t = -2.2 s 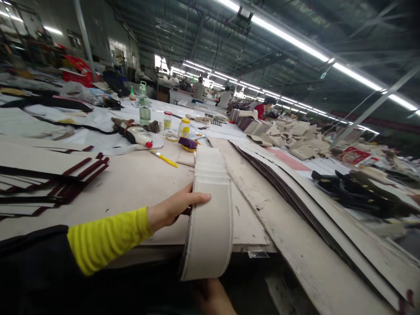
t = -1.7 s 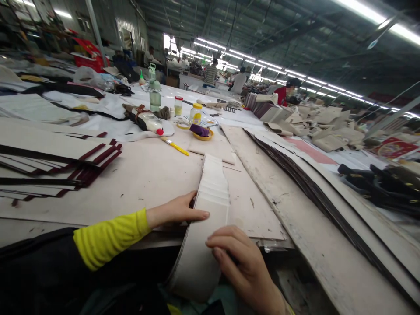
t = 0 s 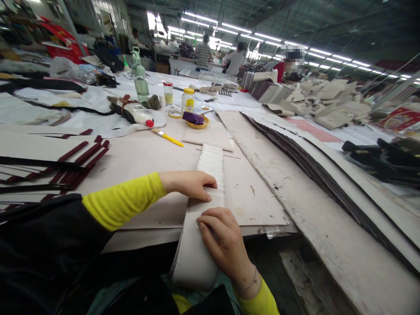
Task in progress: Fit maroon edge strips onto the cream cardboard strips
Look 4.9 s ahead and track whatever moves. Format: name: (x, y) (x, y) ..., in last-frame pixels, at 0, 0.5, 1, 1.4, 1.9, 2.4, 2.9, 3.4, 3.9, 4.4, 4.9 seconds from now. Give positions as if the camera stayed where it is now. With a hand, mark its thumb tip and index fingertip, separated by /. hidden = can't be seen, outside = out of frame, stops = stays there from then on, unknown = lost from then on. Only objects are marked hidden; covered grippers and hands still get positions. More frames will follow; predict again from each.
left hand: (208, 200)/(215, 194) (214, 199)/(223, 196) (213, 205)/(221, 203) (213, 202)/(218, 202) (200, 201)/(204, 194) (199, 203)/(201, 198) (190, 193)/(194, 196) (200, 184)/(197, 185) (212, 193)/(223, 188) (220, 200)/(222, 196) (218, 201)/(220, 198)
right hand: (204, 227)/(198, 222) (205, 224)/(199, 222) (207, 224)/(201, 218) (221, 208)/(229, 185) (212, 205)/(210, 190) (208, 206)/(202, 196) (205, 212)/(203, 197) (208, 211)/(203, 196) (213, 212)/(206, 201) (217, 212)/(214, 206) (215, 207)/(227, 185)

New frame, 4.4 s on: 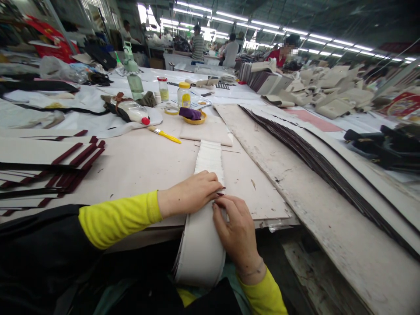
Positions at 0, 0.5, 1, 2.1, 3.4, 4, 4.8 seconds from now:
left hand: (221, 196)/(223, 192) (218, 197)/(220, 194) (210, 198)/(210, 189) (184, 192)/(192, 190) (216, 189)/(222, 182) (220, 194)/(221, 188) (209, 200)/(209, 185)
right hand: (218, 209)/(214, 203) (216, 204)/(227, 181) (214, 203)/(218, 185) (202, 201)/(201, 188) (213, 201)/(212, 193) (221, 199)/(229, 180) (217, 199)/(217, 180)

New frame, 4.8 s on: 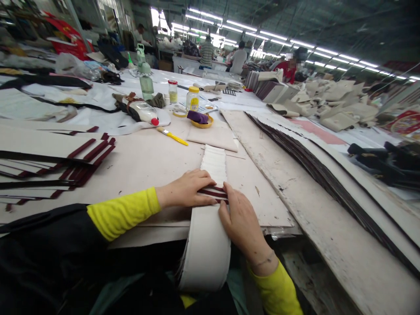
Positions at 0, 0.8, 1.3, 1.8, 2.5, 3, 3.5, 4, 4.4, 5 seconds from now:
bunch of maroon-edged cream strips: (206, 250) (211, 250) (211, 248) (212, 248) (220, 242) (101, 205) (8, 156) stops
left hand: (216, 203)/(216, 188) (209, 201)/(202, 189) (199, 205)/(202, 188) (203, 216)/(202, 185) (204, 223)/(207, 203) outside outside (200, 175)/(203, 175) (202, 185)/(201, 185) (220, 191)/(224, 179)
right hand: (223, 203)/(223, 184) (211, 197)/(204, 188) (211, 198)/(206, 191) (221, 171)/(215, 182) (226, 176)/(216, 183) (213, 191)/(212, 189) (212, 199)/(207, 200) (212, 214)/(206, 218) stops

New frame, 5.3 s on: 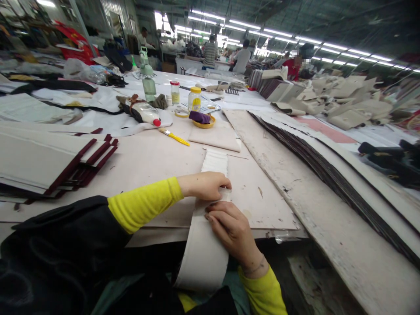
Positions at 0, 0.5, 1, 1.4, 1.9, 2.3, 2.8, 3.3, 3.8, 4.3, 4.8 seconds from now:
left hand: (218, 195)/(231, 191) (224, 201)/(225, 200) (224, 201)/(225, 197) (208, 201)/(209, 190) (208, 199)/(205, 195) (197, 200)/(203, 191) (191, 203)/(202, 192) (201, 184)/(200, 186) (217, 189)/(222, 177) (217, 195)/(225, 190) (222, 198)/(224, 198)
right hand: (212, 219)/(206, 220) (217, 219)/(212, 220) (226, 205)/(230, 183) (219, 202)/(215, 189) (211, 199)/(206, 193) (206, 203)/(204, 195) (201, 207)/(200, 192) (205, 209)/(203, 194) (210, 211)/(202, 199) (217, 215)/(213, 202) (220, 214)/(213, 203)

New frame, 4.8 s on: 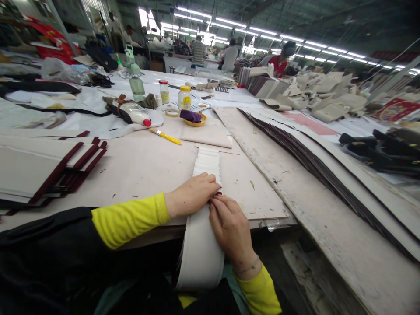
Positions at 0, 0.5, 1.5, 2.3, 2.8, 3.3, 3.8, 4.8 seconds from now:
left hand: (215, 194)/(218, 193) (216, 194)/(218, 191) (198, 196)/(195, 194) (190, 177)/(187, 181) (203, 173)/(198, 176) (208, 189)/(217, 185) (215, 188)/(218, 190) (211, 200)/(209, 191)
right hand: (214, 208)/(207, 199) (219, 199)/(221, 177) (201, 197)/(198, 193) (204, 200)/(202, 190) (206, 200)/(202, 189) (209, 206)/(204, 195) (211, 205)/(206, 197) (216, 201)/(216, 184)

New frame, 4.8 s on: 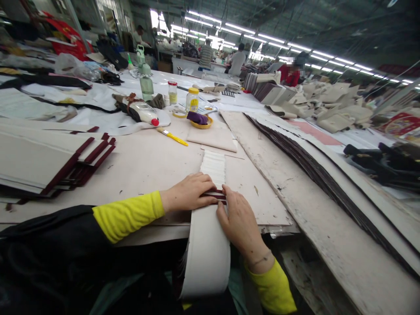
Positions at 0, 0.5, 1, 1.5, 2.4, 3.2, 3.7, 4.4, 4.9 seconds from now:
bunch of maroon-edged cream strips: (207, 254) (210, 252) (211, 253) (211, 253) (210, 252) (215, 226) (78, 199) outside outside
left hand: (217, 202)/(215, 193) (205, 203)/(206, 188) (204, 202)/(202, 194) (198, 205)/(202, 193) (201, 217)/(204, 201) (203, 226)/(207, 205) outside (125, 123)/(130, 109) (195, 172)/(199, 173)
right hand: (221, 204)/(222, 187) (207, 197)/(207, 186) (207, 197)/(205, 194) (207, 198)/(201, 192) (214, 203)/(207, 195) (224, 189)/(219, 191) unknown

